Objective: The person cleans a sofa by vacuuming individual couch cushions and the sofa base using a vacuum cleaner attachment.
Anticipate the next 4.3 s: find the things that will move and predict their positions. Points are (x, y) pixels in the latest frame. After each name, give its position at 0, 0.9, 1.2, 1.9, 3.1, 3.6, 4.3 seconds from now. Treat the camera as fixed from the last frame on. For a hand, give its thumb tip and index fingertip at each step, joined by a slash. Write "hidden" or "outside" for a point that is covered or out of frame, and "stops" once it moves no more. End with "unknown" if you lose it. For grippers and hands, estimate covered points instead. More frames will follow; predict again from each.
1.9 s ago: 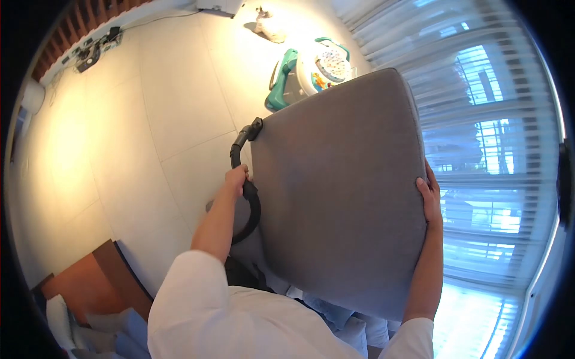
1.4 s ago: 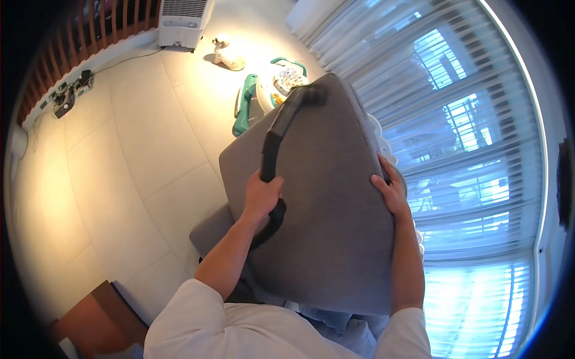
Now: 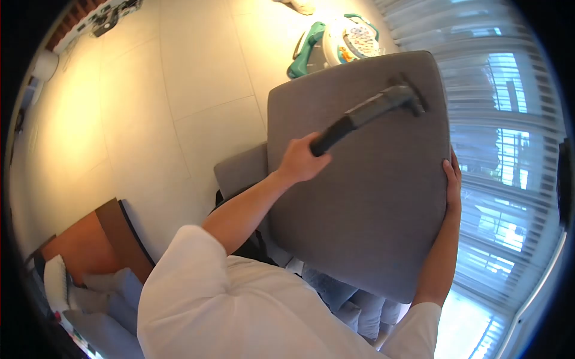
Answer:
black vacuum hose with nozzle attachment: (361, 114) (252, 152) (338, 137) (301, 161) (338, 176) (375, 181) (314, 190)
large gray sofa seat cushion: (361, 171) (362, 175) (366, 177) (367, 189) (364, 179) (375, 178) (364, 179)
left hand: (321, 154)/(316, 144) (247, 184)/(246, 190) (305, 174)/(300, 167) (276, 198)/(272, 190) (305, 197)/(305, 187) (327, 209)/(325, 196) (280, 218)/(277, 205)
right hand: (445, 159)/(448, 145) (446, 159)/(448, 148) (450, 159)/(451, 156) (448, 178)/(451, 168) (447, 213)/(445, 203) (446, 214)/(447, 203) (447, 215)/(447, 211)

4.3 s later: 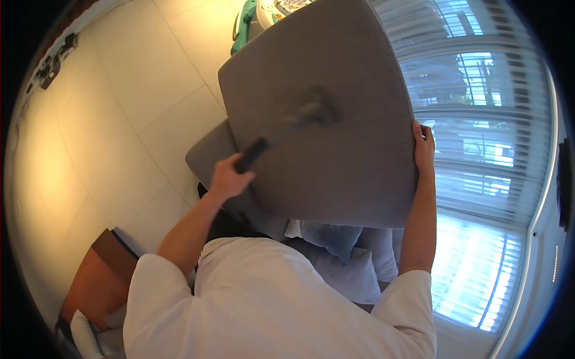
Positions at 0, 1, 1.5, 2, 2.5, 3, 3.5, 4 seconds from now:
black vacuum hose with nozzle attachment: (274, 136) (339, 154) (225, 180) (225, 161) (216, 152) (343, 168) (232, 197) (326, 181)
large gray sofa seat cushion: (322, 115) (330, 145) (331, 142) (324, 132) (320, 127) (326, 138) (344, 149) (356, 173)
left hand: (249, 173)/(244, 162) (307, 191)/(293, 174) (225, 208)/(215, 204) (221, 187)/(215, 183) (214, 180)/(212, 182) (305, 197)/(295, 181) (222, 224)/(215, 218) (307, 213)/(301, 204)
right hand: (417, 123)/(417, 123) (424, 166)/(417, 157) (423, 167)/(417, 157) (424, 168)/(416, 158) (423, 166)/(418, 158) (424, 173)/(419, 168) (422, 186)/(420, 174) (420, 190)/(419, 176)

